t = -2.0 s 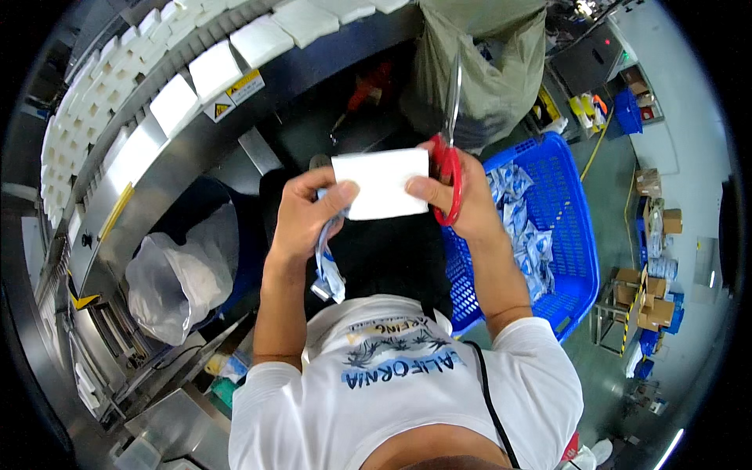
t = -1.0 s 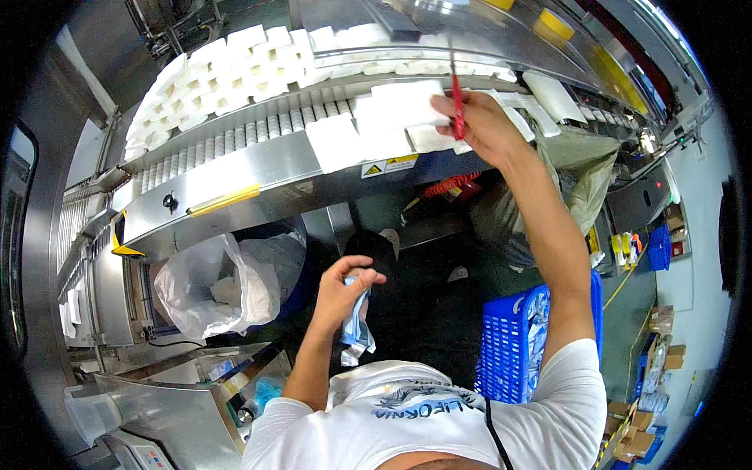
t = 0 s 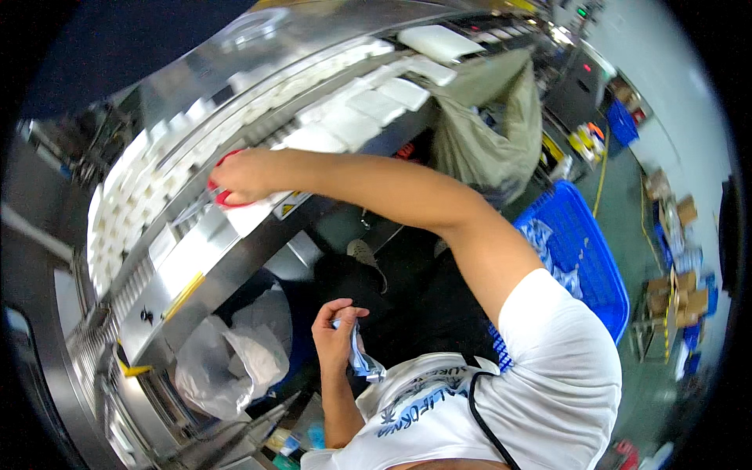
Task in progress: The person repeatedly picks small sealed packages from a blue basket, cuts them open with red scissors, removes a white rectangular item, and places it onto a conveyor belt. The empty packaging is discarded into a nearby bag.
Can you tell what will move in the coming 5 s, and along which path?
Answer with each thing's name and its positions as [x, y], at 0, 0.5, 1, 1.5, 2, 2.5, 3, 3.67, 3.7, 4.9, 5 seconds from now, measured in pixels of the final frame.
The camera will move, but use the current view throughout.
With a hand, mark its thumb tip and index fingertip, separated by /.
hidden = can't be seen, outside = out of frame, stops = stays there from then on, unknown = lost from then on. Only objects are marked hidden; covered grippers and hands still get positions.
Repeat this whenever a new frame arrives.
red-handled scissors: [213, 190] [424, 246] [519, 102] [515, 255] [491, 252] [579, 220] [476, 218] [455, 240] [457, 244] [458, 281] [456, 277]
blue and white wipe packet: [361, 352] [419, 249] [504, 118] [504, 118] [504, 118] hidden hidden hidden hidden hidden hidden
blue and white wipe packet: hidden hidden hidden hidden hidden [530, 224] [418, 257] [391, 239] [387, 235] [428, 254] [438, 263]
left hand: [352, 308]/[349, 302] [378, 228]/[370, 225] [383, 247]/[377, 243] [358, 260]/[352, 261] [382, 270]/[379, 269] [495, 273]/[479, 241] [414, 269]/[398, 252] [415, 259]/[394, 238] [411, 255]/[390, 235] [415, 266]/[418, 262] [404, 262]/[388, 244]
right hand: [229, 203]/[227, 183] [425, 271]/[429, 252] [511, 104]/[517, 112] [509, 252]/[513, 257] [485, 249]/[488, 248] [554, 224]/[560, 222] [454, 253]/[460, 235] [444, 270]/[443, 257] [447, 272]/[445, 260] [465, 273]/[465, 263] [466, 274]/[467, 261]

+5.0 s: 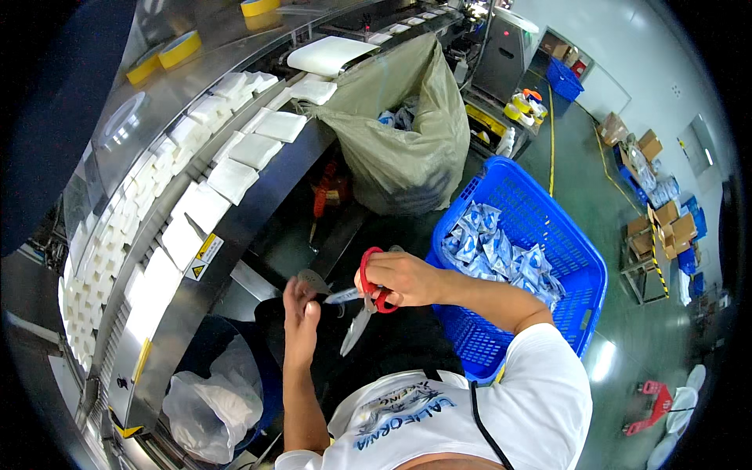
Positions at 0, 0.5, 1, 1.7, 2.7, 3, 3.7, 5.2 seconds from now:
red-handled scissors: [368, 304] [366, 318] [379, 313] [362, 259] [366, 280] [357, 292] [406, 216] [510, 223]
blue and white wipe packet: [344, 295] [344, 313] [333, 306] [362, 290] [353, 299] [353, 309] [352, 291] [383, 89]
white folded wipe stack: hidden hidden [319, 288] [340, 282] [344, 292] [344, 286] [345, 270] [464, 243]
left hand: [313, 299]/[304, 282] [332, 290]/[335, 291] [286, 274]/[292, 272] [311, 282]/[312, 279] [321, 290]/[321, 290] [322, 298]/[320, 298] [299, 293]/[302, 294] [385, 96]/[390, 112]
right hand: [380, 299]/[374, 286] [373, 312]/[371, 301] [378, 330]/[374, 314] [344, 283]/[353, 264] [371, 295]/[362, 279] [370, 299]/[357, 285] [373, 262]/[384, 240] [491, 234]/[492, 230]

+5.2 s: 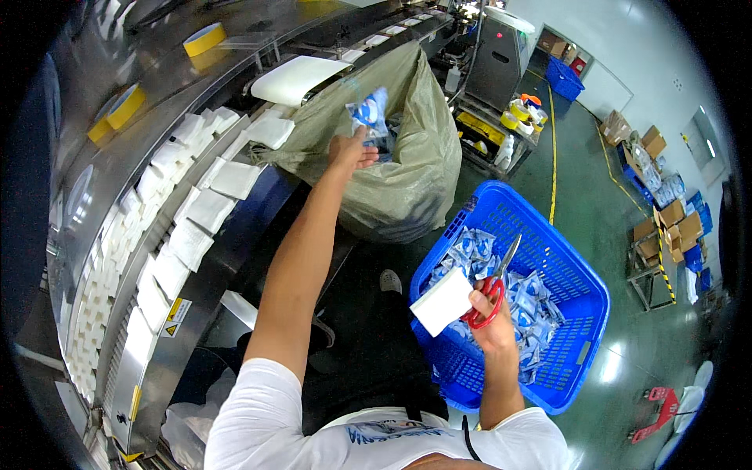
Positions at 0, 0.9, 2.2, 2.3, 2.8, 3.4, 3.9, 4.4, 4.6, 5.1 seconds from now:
red-handled scissors: [497, 278] [349, 299] [500, 273] [490, 284] [464, 294] [475, 267] [461, 281] [330, 317] [330, 316] [344, 373]
blue and white wipe packet: [369, 112] [381, 142] stops
white folded wipe stack: [443, 301] [194, 349] hidden hidden hidden hidden hidden hidden hidden hidden
blue and white wipe packet: hidden hidden hidden hidden hidden hidden [404, 288] [271, 335] [271, 331] [238, 338]
left hand: [364, 126]/[371, 143] [194, 364]/[192, 351] [122, 241]/[117, 244] [135, 257]/[133, 257] [192, 354]/[194, 356] [250, 353]/[249, 353] [400, 339]/[393, 308] [300, 359]/[287, 342] [307, 364]/[285, 341] [274, 359]/[256, 343]
right hand: [473, 292]/[477, 284] [336, 321]/[338, 314] [488, 278]/[488, 280] [484, 285]/[488, 286] [460, 291]/[464, 293] [476, 256]/[473, 255] [432, 311]/[444, 300] [318, 352]/[325, 337] [319, 351]/[325, 335] [339, 394]/[352, 391]

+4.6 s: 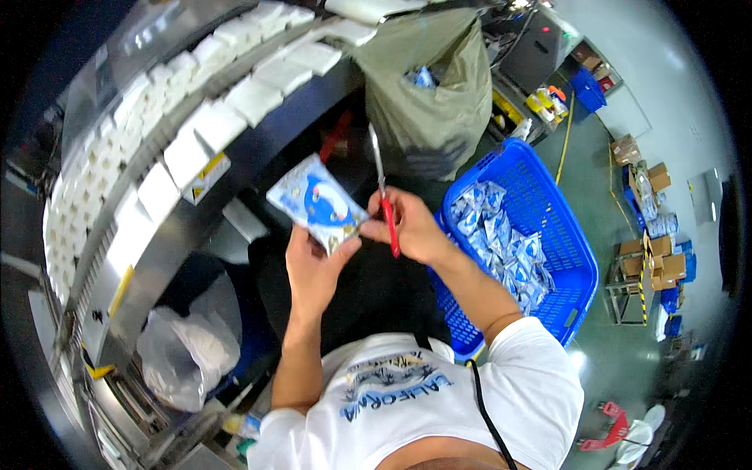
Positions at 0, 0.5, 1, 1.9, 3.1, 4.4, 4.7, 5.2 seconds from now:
red-handled scissors: [384, 195] [388, 259] [406, 244] [371, 240] [364, 221] [515, 176] [534, 219] [501, 185]
blue and white wipe packet: [318, 203] [288, 198] [287, 202] [353, 263] [348, 237] [383, 223] [441, 48] [422, 79]
white folded wipe stack: hidden hidden hidden hidden hidden [459, 195] [488, 225] [453, 199]
left hand: [355, 241]/[333, 215] [326, 226]/[304, 209] [324, 228]/[305, 213] [344, 254]/[343, 246] [315, 225]/[317, 222] [422, 163]/[415, 159] [457, 24]/[451, 21] [432, 158]/[441, 152]
right hand: [364, 232]/[374, 216] [381, 281]/[390, 282] [402, 266]/[406, 263] [381, 253]/[372, 234] [366, 232]/[359, 214] [478, 187]/[487, 181] [506, 220]/[515, 221] [470, 196]/[480, 189]

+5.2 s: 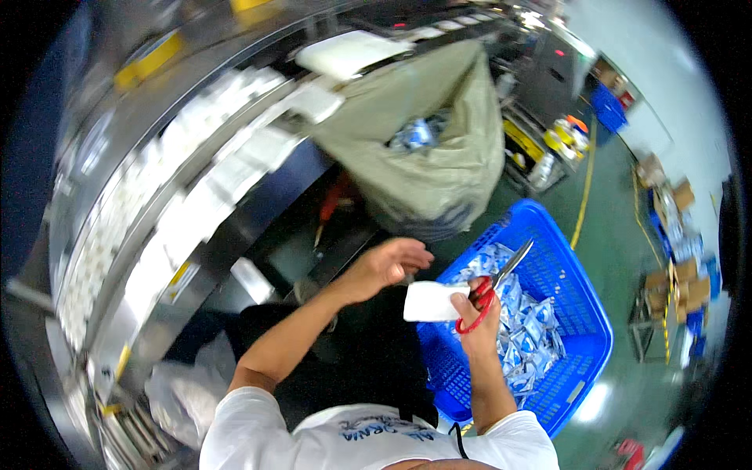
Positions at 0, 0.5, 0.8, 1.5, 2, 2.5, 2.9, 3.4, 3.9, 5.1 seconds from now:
red-handled scissors: [493, 283] [349, 309] [318, 324] [465, 322] [504, 312] [498, 289] [525, 302] [370, 360] [368, 366] [357, 379]
white folded wipe stack: [435, 301] [299, 344] [187, 339] hidden hidden hidden hidden hidden hidden hidden
blue and white wipe packet: hidden hidden hidden hidden hidden hidden [461, 275] [291, 280] [295, 281] [297, 321]
left hand: [402, 268]/[423, 246] [288, 344]/[277, 317] [177, 339]/[175, 327] [111, 289]/[101, 296] [153, 329]/[155, 325] [219, 327]/[220, 325] [406, 377]/[418, 346] [290, 346]/[281, 327] [289, 348]/[281, 329] [226, 312]/[230, 311]
right hand: [454, 298]/[469, 287] [313, 331]/[328, 316] [296, 344]/[298, 332] [441, 325]/[443, 328] [503, 307]/[506, 310] [500, 284]/[504, 286] [497, 307]/[503, 307] [358, 385]/[369, 376] [363, 388]/[375, 379] [328, 385]/[341, 382]

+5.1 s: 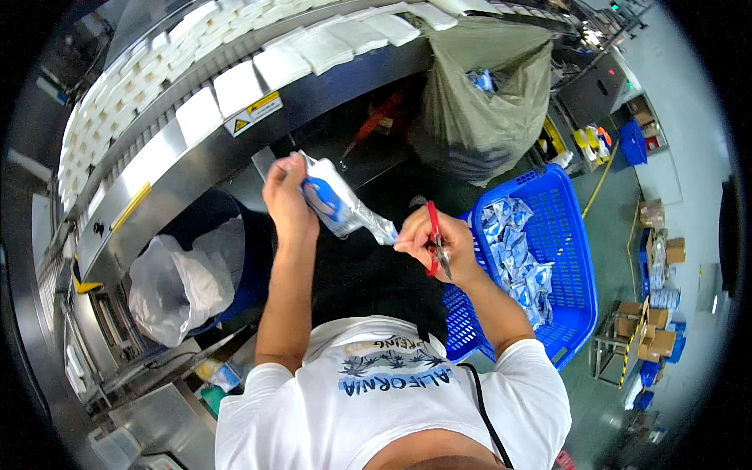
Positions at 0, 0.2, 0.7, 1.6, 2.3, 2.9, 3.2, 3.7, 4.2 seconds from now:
red-handled scissors: [437, 242] [445, 227] [462, 186] [569, 198] [533, 167] [511, 166] [491, 179] [474, 174] [449, 160]
blue and white wipe packet: [342, 203] [345, 201] [380, 205] [485, 82] stops
white folded wipe stack: [333, 180] [358, 193] [416, 182] [527, 177] [485, 174] [428, 181] [420, 191] [404, 197] [373, 184]
left hand: [298, 157]/[302, 157] [324, 166]/[327, 167] [368, 173]/[369, 174] [514, 109]/[508, 123] [454, 169]/[476, 161] [386, 194]/[393, 170] [381, 191]/[386, 179] [365, 190]/[374, 184] [320, 183]/[350, 176]
right hand: [402, 248]/[420, 244] [414, 252]/[429, 225] [438, 192]/[455, 187] [551, 189]/[549, 195] [531, 163]/[499, 161] [471, 173]/[468, 165] [450, 203]/[460, 181] [435, 202]/[438, 183] [404, 187]/[407, 170]

